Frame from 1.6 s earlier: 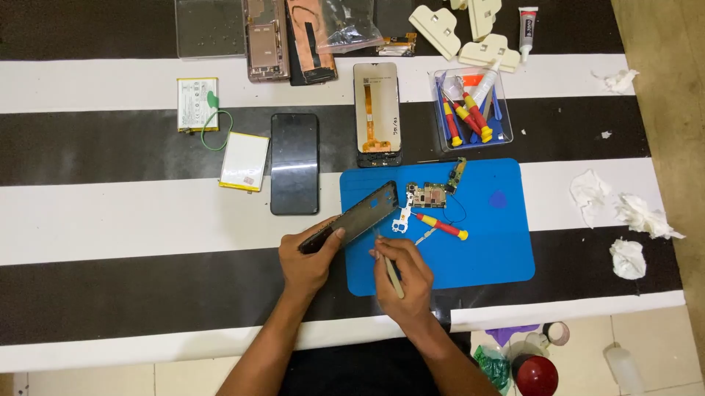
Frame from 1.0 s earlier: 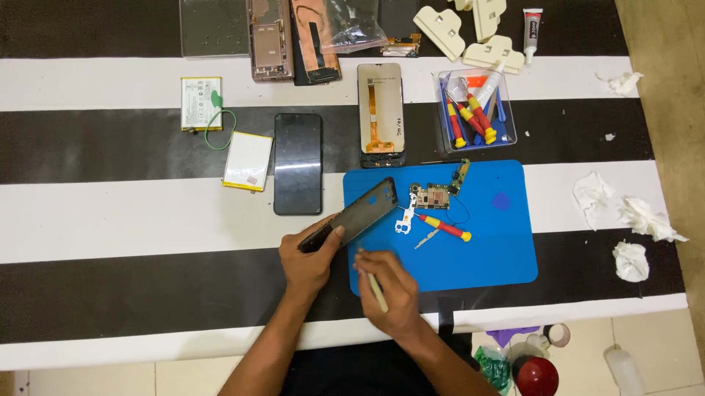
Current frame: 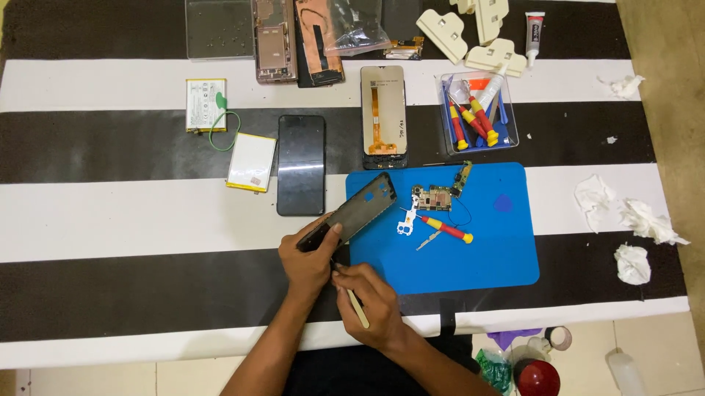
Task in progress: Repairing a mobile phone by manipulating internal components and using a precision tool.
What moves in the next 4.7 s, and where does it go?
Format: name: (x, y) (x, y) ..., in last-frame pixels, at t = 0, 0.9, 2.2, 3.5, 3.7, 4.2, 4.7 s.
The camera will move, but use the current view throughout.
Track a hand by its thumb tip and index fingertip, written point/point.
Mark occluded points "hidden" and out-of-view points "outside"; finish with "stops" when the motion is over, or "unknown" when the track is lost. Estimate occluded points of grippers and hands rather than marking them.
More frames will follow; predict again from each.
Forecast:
slim metal scalpel: (351, 297) (421, 239) (425, 239) (373, 267) (367, 272) (348, 288) (350, 287)
right hand: (340, 285)/(333, 276) (409, 227)/(403, 221) (415, 229)/(403, 223) (368, 264)/(355, 252) (362, 266)/(349, 258) (344, 283)/(331, 274) (346, 280)/(334, 273)

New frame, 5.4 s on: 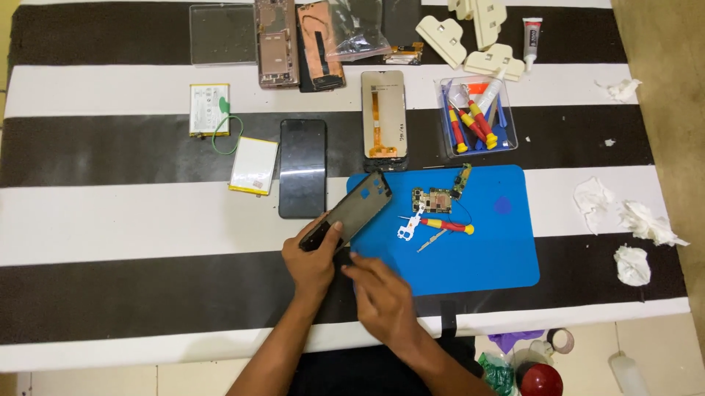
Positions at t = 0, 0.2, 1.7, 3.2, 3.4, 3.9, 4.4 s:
gray and black phone frame: (348, 212) (349, 214) (350, 214) (368, 239) (370, 240) (360, 226) (369, 249)
slim metal scalpel: (362, 277) (386, 259) (388, 259) (471, 224) (435, 230) (437, 255) (425, 215)
left hand: (338, 224)/(332, 216) (339, 226)/(334, 216) (339, 223)/(335, 219) (342, 239)/(342, 209) (326, 236)/(341, 192) (347, 230)/(344, 206) (359, 247)/(357, 208)
right hand: (357, 276)/(346, 267) (378, 253)/(368, 242) (384, 248)/(370, 244) (450, 219)/(448, 201) (409, 225)/(412, 220) (419, 249)/(422, 236) (413, 214)/(413, 205)

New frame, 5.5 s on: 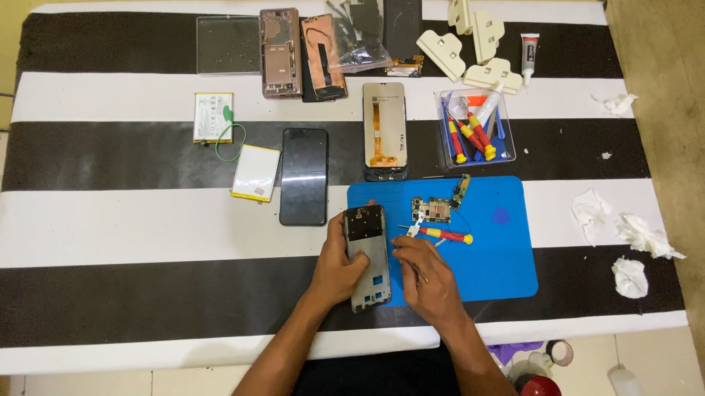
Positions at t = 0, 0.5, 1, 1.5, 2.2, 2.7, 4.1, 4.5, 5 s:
slim metal scalpel: (409, 260) (412, 293) (414, 318) (414, 328) (411, 331) (385, 334) (386, 234) (400, 230) (411, 231)
right hand: (403, 253)/(393, 253) (404, 291)/(398, 287) (404, 314)/(401, 308) (410, 323)/(403, 319) (406, 326)/(400, 321) (379, 331)/(373, 329) (375, 227)/(371, 223) (389, 224)/(383, 222) (399, 224)/(394, 222)

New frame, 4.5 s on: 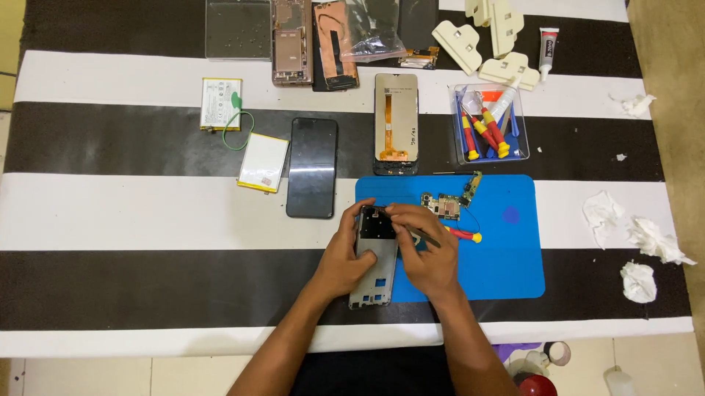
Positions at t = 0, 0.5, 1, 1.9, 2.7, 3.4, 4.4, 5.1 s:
gray and black phone frame: (374, 256) (376, 258) (376, 259) (380, 269) stops
slim metal scalpel: (410, 227) (421, 228) (430, 229) (414, 251) (414, 247) (423, 246) (421, 248) (415, 256)
left hand: (367, 256)/(373, 203) (367, 255)/(374, 201) (366, 257)/(374, 206) (377, 232)/(383, 211) stops
right hand: (398, 220)/(393, 218) (409, 221)/(404, 219) (418, 222)/(418, 221) (405, 241)/(399, 240) (408, 239)/(402, 238) (417, 236)/(407, 238) (422, 247)/(413, 238) (416, 253)/(398, 249)

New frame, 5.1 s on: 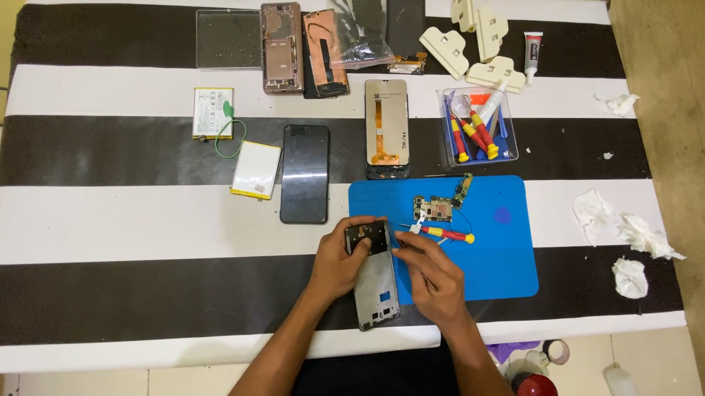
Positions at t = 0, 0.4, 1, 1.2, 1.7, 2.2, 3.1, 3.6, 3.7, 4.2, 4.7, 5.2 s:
slim metal scalpel: (410, 257) (416, 263) (408, 255) (408, 255) (414, 260) (418, 258) (423, 230) (423, 223) (425, 225) (427, 239) (428, 245) (424, 259)
right hand: (410, 254)/(392, 251) (410, 258)/(400, 247) (407, 249)/(393, 238) (408, 253)/(393, 243) (407, 255)/(395, 243) (408, 254)/(403, 242) (414, 229)/(408, 220) (416, 222)/(410, 217) (416, 224)/(411, 221) (415, 238)/(409, 237) (422, 232)/(405, 237) (420, 246)/(402, 250)

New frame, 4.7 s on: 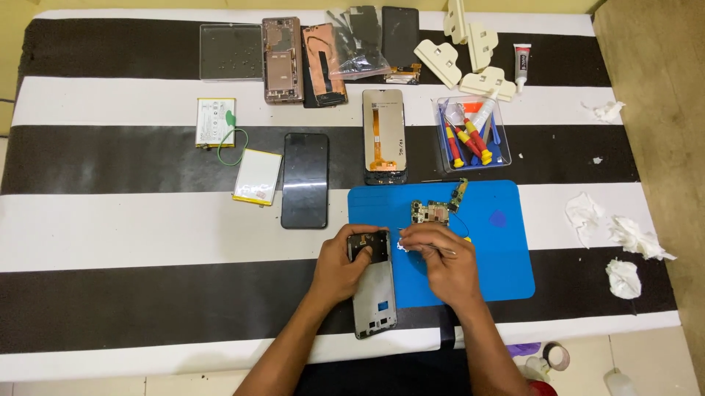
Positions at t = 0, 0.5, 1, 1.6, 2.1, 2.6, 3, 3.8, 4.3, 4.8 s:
gray and black phone frame: (372, 283) (371, 284) (372, 287) (373, 288) (371, 285) (372, 284) (369, 285) (349, 263) (348, 264) (353, 268)
slim metal scalpel: (425, 247) (422, 262) (423, 253) (425, 268) (423, 295) (425, 305) (401, 288) (397, 292) (384, 295) (357, 269)
left hand: (367, 248)/(376, 231) (368, 249)/(378, 230) (370, 250)/(380, 233) (368, 252)/(378, 236) (366, 248)/(375, 231) (368, 239)/(378, 230) (334, 232)/(372, 233) (294, 214)/(348, 209) (310, 213)/(350, 210) (329, 216)/(361, 216)
right hand: (420, 235)/(403, 240) (418, 249)/(400, 253) (420, 240)/(408, 246) (418, 255)/(406, 262) (417, 289)/(405, 290) (418, 301)/(409, 297) (384, 286)/(379, 278) (381, 287)/(379, 278) (371, 290)/(368, 280) (345, 264)/(340, 253)

